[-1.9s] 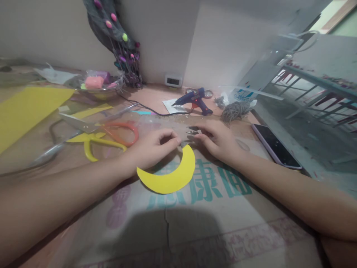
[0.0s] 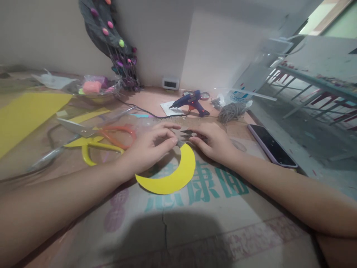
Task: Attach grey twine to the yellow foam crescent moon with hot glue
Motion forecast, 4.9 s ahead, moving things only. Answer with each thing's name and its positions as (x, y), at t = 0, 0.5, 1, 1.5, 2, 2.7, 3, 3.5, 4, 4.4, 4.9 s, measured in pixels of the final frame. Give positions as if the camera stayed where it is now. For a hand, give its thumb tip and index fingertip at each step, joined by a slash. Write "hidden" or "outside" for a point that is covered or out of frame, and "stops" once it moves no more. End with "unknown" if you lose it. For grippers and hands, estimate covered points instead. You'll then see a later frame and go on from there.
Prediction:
yellow foam crescent moon: (174, 182) (176, 182) (175, 181) (174, 185) (177, 184) (181, 173) (180, 176) (181, 174) (196, 136) (194, 135) (191, 141)
small dark thread snips: (188, 134) (187, 135) (188, 133) (196, 128) (201, 130) (207, 146) (204, 149) (205, 148) (213, 145) (200, 162) (200, 140)
short piece of grey twine: (181, 143) (181, 144) (181, 142) (181, 146) (182, 145) (183, 136) (184, 139) (183, 136) (184, 127) (181, 143) (180, 146)
left hand: (178, 140)/(177, 148) (178, 141)/(176, 149) (178, 140)/(177, 149) (177, 142)/(174, 152) (179, 142)/(177, 151) (178, 137)/(179, 136) (180, 140)/(178, 143) (178, 136)/(177, 143) (165, 122)/(167, 126) (177, 134)/(170, 147) unknown
right hand: (190, 139)/(187, 132) (191, 139)/(187, 131) (190, 138)/(187, 131) (198, 133)/(191, 128) (202, 130)/(193, 127) (191, 147)/(196, 153) (190, 149)/(199, 156) (191, 148)/(198, 154) (200, 144)/(204, 146) (196, 151)/(195, 153) (197, 146)/(192, 138)

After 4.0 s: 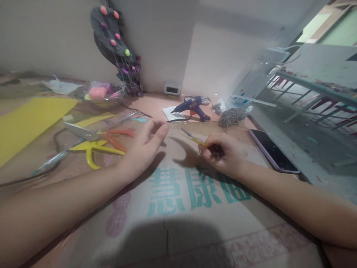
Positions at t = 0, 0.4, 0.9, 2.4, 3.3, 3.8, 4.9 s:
yellow foam crescent moon: (197, 141) (196, 140) (193, 146) (195, 163) stops
small dark thread snips: (215, 150) (201, 166) (201, 145) (195, 151) (189, 150) stops
short piece of grey twine: (186, 132) (183, 148) (182, 150) (182, 162) stops
left hand: (168, 127)/(170, 131) (179, 139)/(172, 152) unknown
right hand: (202, 148)/(206, 151) (198, 156)/(197, 158) (199, 151)/(194, 143) (195, 156)/(185, 140) (192, 155)/(185, 144) (192, 154)/(187, 146) (193, 152)/(187, 147)

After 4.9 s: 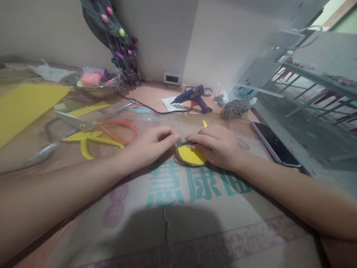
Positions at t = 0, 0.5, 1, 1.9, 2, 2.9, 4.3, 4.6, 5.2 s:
yellow foam crescent moon: (192, 155) (192, 156) (192, 157) (192, 155) (194, 157) (189, 154) (208, 120) (190, 155) (182, 174)
small dark thread snips: (188, 144) (188, 144) (188, 144) (189, 142) (194, 145) (191, 148) (221, 116) (214, 126) (205, 142)
short piece of grey twine: (179, 156) (178, 156) (178, 157) (178, 154) (179, 154) (180, 157) (181, 142) (183, 138) (186, 135)
left hand: (180, 136)/(175, 148) (180, 136)/(175, 148) (180, 137)/(175, 148) (181, 136)/(176, 147) (181, 135)/(175, 147) (182, 140)/(180, 146) (179, 135)/(178, 136) (180, 133)/(178, 137) (180, 135)/(182, 134)
right hand: (193, 144)/(187, 139) (192, 147)/(186, 140) (191, 146)/(185, 141) (193, 147)/(188, 137) (193, 152)/(190, 140) (189, 155)/(190, 145) (227, 125)/(219, 117) unknown

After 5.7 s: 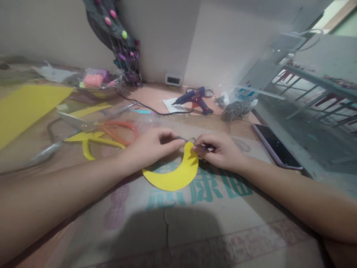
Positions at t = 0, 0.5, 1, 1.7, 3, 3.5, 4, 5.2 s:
yellow foam crescent moon: (180, 177) (181, 178) (175, 182) stops
small dark thread snips: (206, 147) (206, 146) (203, 150) (192, 142) stops
short piece of grey twine: (189, 139) (187, 138) (186, 141) (184, 143) stops
right hand: (194, 150)/(194, 153) (195, 148)/(196, 151) (193, 152)/(194, 154) (198, 143)/(192, 140) (195, 142)/(190, 140) (196, 145)/(191, 141) stops

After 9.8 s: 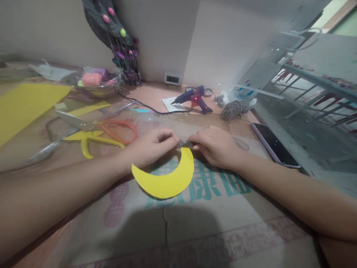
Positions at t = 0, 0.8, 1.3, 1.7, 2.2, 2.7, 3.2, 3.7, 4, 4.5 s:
yellow foam crescent moon: (173, 183) (171, 184) (172, 183) (174, 182) (179, 173) (179, 175) stops
small dark thread snips: (188, 144) (186, 146) (186, 145) (193, 140) (204, 146) (203, 148) stops
short piece of grey twine: (181, 143) (181, 144) (181, 144) (182, 142) (186, 136) (187, 138) stops
left hand: (180, 140)/(176, 150) (179, 141)/(175, 152) (180, 141)/(175, 151) (181, 140)/(176, 151) (182, 136)/(178, 145) (184, 139)/(182, 145) (180, 136)/(177, 151) (180, 138)/(176, 149) (180, 137)/(177, 151) (182, 136)/(176, 147)
right hand: (194, 146)/(189, 142) (192, 148)/(188, 144) (192, 147)/(188, 143) (196, 146)/(193, 138) (190, 150)/(195, 152) stops

